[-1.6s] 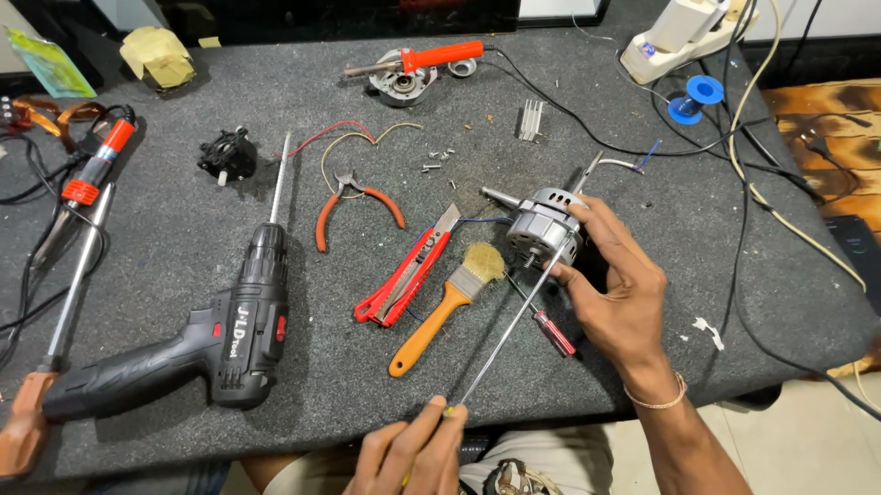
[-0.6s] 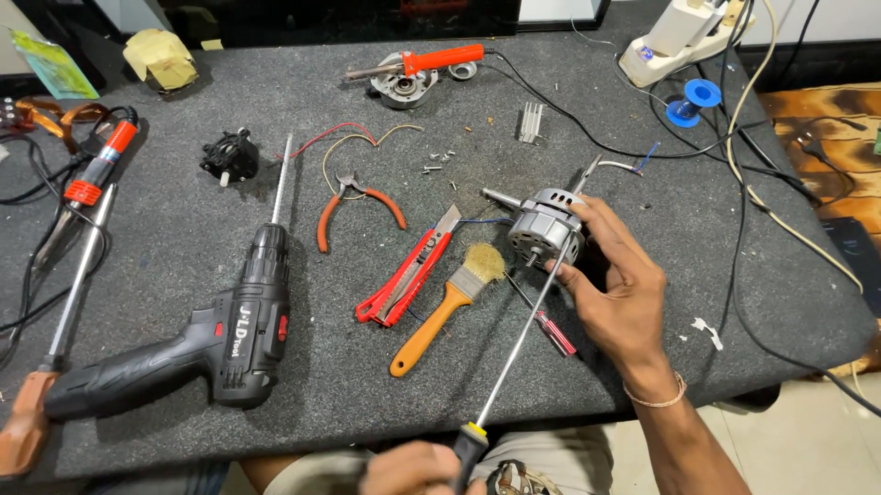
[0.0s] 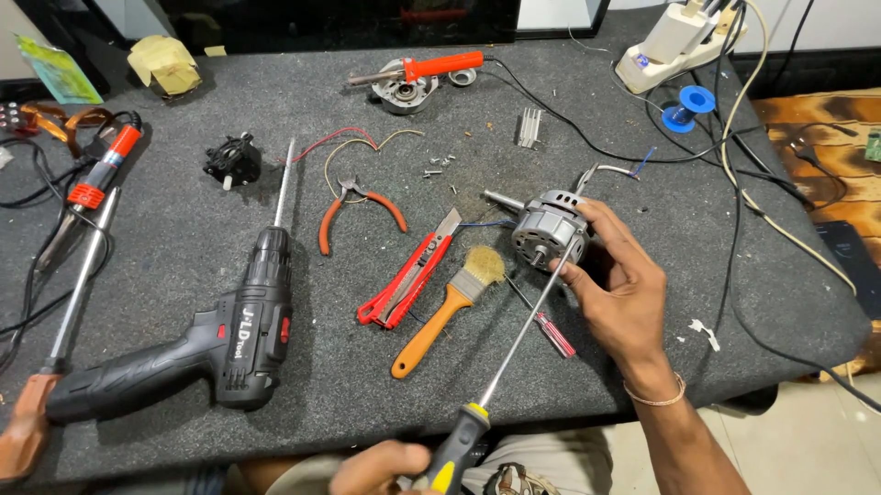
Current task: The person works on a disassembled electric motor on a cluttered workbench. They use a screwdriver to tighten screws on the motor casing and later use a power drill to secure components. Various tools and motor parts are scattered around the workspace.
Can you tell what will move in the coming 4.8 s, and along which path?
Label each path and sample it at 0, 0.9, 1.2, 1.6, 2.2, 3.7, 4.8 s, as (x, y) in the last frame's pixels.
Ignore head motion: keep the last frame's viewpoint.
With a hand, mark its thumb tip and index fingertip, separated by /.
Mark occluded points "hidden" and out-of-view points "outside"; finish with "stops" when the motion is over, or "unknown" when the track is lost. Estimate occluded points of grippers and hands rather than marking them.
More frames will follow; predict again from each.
right hand: (553, 262)/(582, 207) (557, 259)/(591, 204) (558, 260)/(591, 204) (561, 256)/(595, 203) (559, 259)/(590, 203) (553, 264)/(571, 213) (527, 259)/(557, 196)

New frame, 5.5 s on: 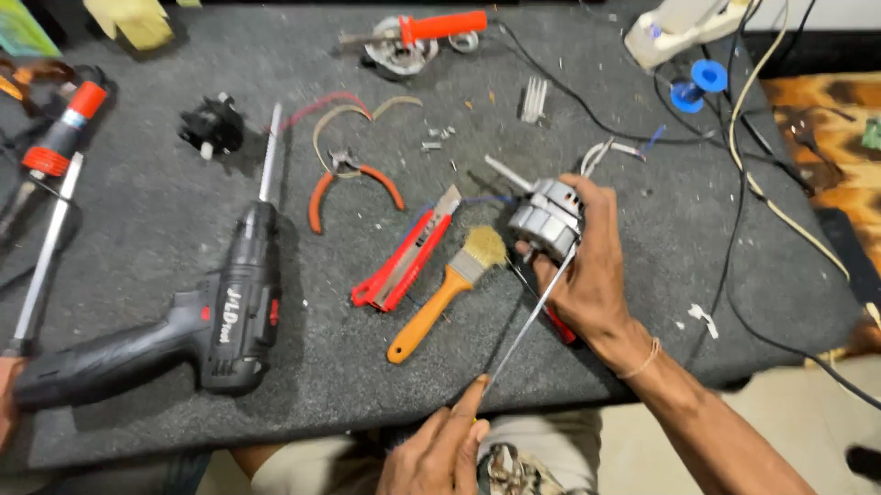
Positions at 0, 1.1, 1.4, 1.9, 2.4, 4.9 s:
left hand: (478, 419)/(485, 372) (515, 356)/(493, 320) (561, 318)/(523, 282) (566, 286)/(550, 250) (585, 213)/(594, 185) (467, 439)/(486, 433)
right hand: (532, 242)/(565, 179) (538, 301)/(603, 216) (581, 287)/(599, 194) (575, 280)/(569, 213) (564, 270)/(578, 223) (602, 230)/(590, 228)

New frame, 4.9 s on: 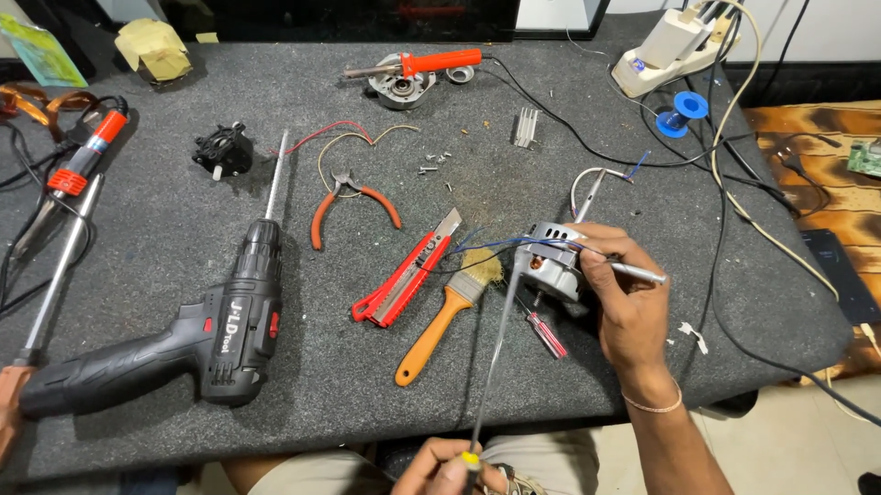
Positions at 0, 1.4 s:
left hand: (460, 461)/(480, 456) (185, 392)/(176, 307)
right hand: (586, 252)/(575, 251) (598, 246)/(590, 233)

